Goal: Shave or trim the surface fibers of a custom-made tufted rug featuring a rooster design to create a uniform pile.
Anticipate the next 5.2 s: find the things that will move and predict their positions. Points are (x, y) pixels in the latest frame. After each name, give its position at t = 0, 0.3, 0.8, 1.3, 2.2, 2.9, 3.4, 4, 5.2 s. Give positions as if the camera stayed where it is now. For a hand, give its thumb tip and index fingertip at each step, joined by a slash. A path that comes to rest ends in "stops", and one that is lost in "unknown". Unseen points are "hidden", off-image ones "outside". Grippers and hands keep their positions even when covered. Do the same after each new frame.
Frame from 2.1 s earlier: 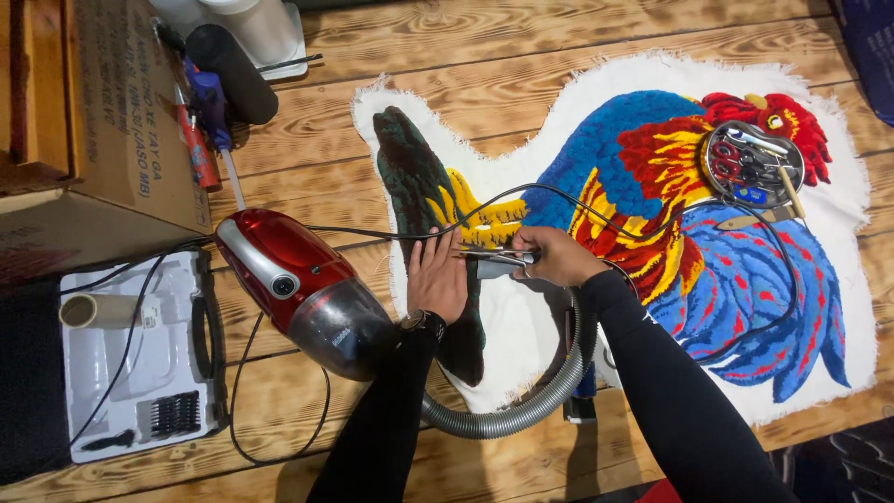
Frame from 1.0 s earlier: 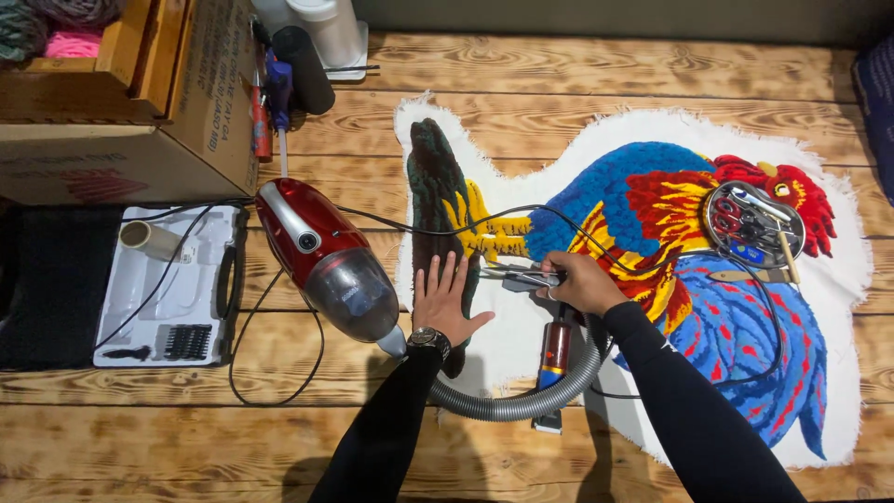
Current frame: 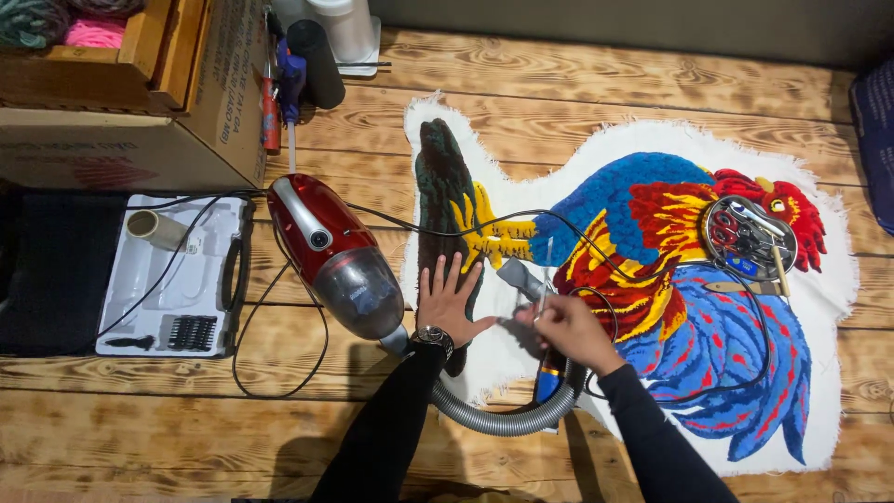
long silver scissors: (542, 300) (487, 317) (482, 315) (481, 315) (486, 317) (480, 316) (480, 314) (533, 282) (524, 261)
left hand: (496, 321)/(477, 261) (472, 295)/(474, 261) (470, 294)/(473, 262) (469, 295)/(472, 262) (469, 294)/(473, 261) (468, 294)/(472, 261) (468, 293)/(472, 261) (486, 311)/(471, 261) (492, 317)/(464, 258)
right hand: (529, 319)/(526, 322) (483, 344)/(488, 343) (472, 339)/(487, 347) (475, 338)/(487, 347) (475, 339)/(485, 347) (472, 339)/(483, 348) (470, 337)/(483, 349) (522, 292)/(547, 288) (525, 290)/(542, 278)

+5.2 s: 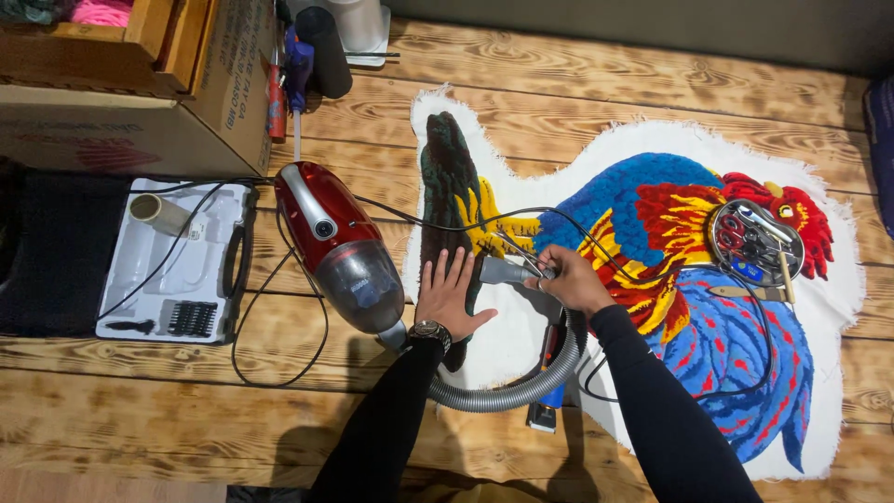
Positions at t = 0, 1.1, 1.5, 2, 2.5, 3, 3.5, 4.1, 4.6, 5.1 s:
long silver scissors: (528, 257) (559, 262) (557, 262) (549, 302) (575, 334) (500, 357) (512, 366) stops
red and blue electric clipper: (550, 366) (550, 366) (550, 366) (550, 366) (550, 366) (550, 366) (549, 375) (560, 232) (535, 224) (532, 227)
left hand: (494, 312)/(468, 252) (483, 308)/(472, 257) (487, 311)/(482, 270) (524, 345)/(529, 337) (462, 345)/(447, 334) (429, 288)/(414, 290) (485, 303)/(482, 250) (476, 318)/(476, 258) (472, 317)/(477, 256) (469, 322)/(473, 260)
right hand: (528, 286)/(545, 274) (546, 294)/(562, 286) (552, 291)/(567, 284) (540, 331)/(548, 323) (565, 366)/(572, 371) (497, 391)/(506, 369) (533, 367)/(564, 364) (582, 209)/(556, 229) (517, 226)/(526, 221) (516, 232)/(528, 222)

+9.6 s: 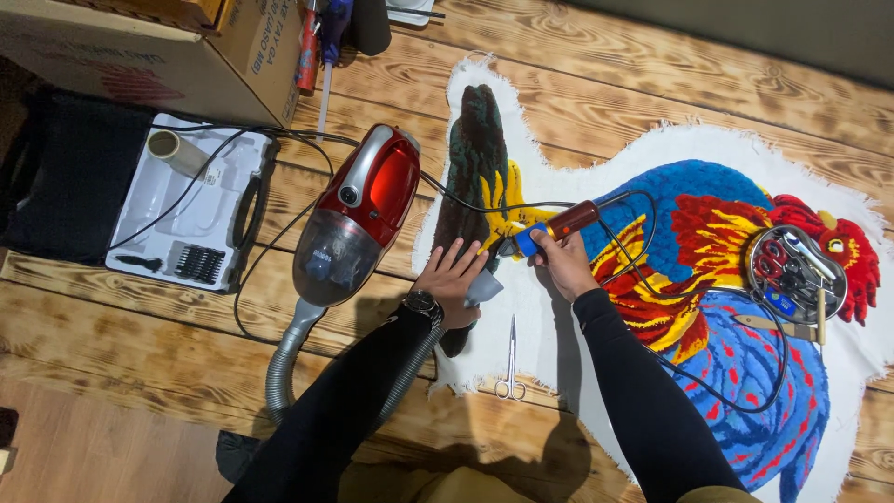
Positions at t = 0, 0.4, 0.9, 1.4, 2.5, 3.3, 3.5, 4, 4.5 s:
left hand: (472, 311)/(483, 250) (471, 312)/(482, 251) (470, 317)/(482, 251) (472, 319)/(482, 252) (470, 319)/(483, 255) (460, 325)/(480, 261) (455, 330)/(477, 266) stops

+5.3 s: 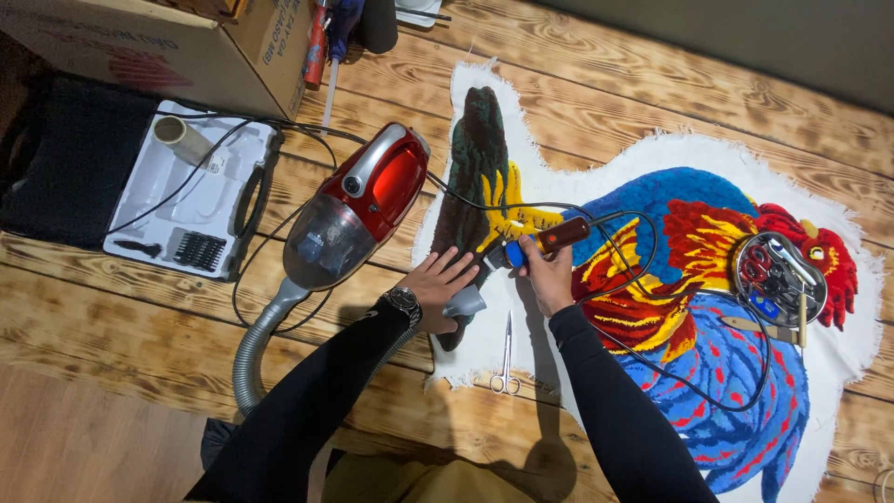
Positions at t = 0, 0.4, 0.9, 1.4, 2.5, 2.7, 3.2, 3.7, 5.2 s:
red and blue electric clipper: (541, 243) (536, 245) (584, 241) (590, 241) (612, 257) (610, 263) (601, 259) (570, 246) (554, 249)
left hand: (451, 327)/(474, 267) (450, 326)/(472, 264) (469, 269)/(461, 256) (476, 279)/(464, 266) (475, 304)/(460, 284) (467, 330)/(455, 303) (499, 275)/(490, 249) (480, 295)/(465, 281) (473, 301)/(471, 280)
right hand: (523, 237)/(539, 236) (519, 241)/(535, 238) (570, 229)/(580, 236) (583, 229)/(592, 233) (647, 243)/(608, 256) (647, 249)/(608, 259) (627, 243)/(597, 254) (568, 233)/(571, 238) (545, 244)/(545, 249)

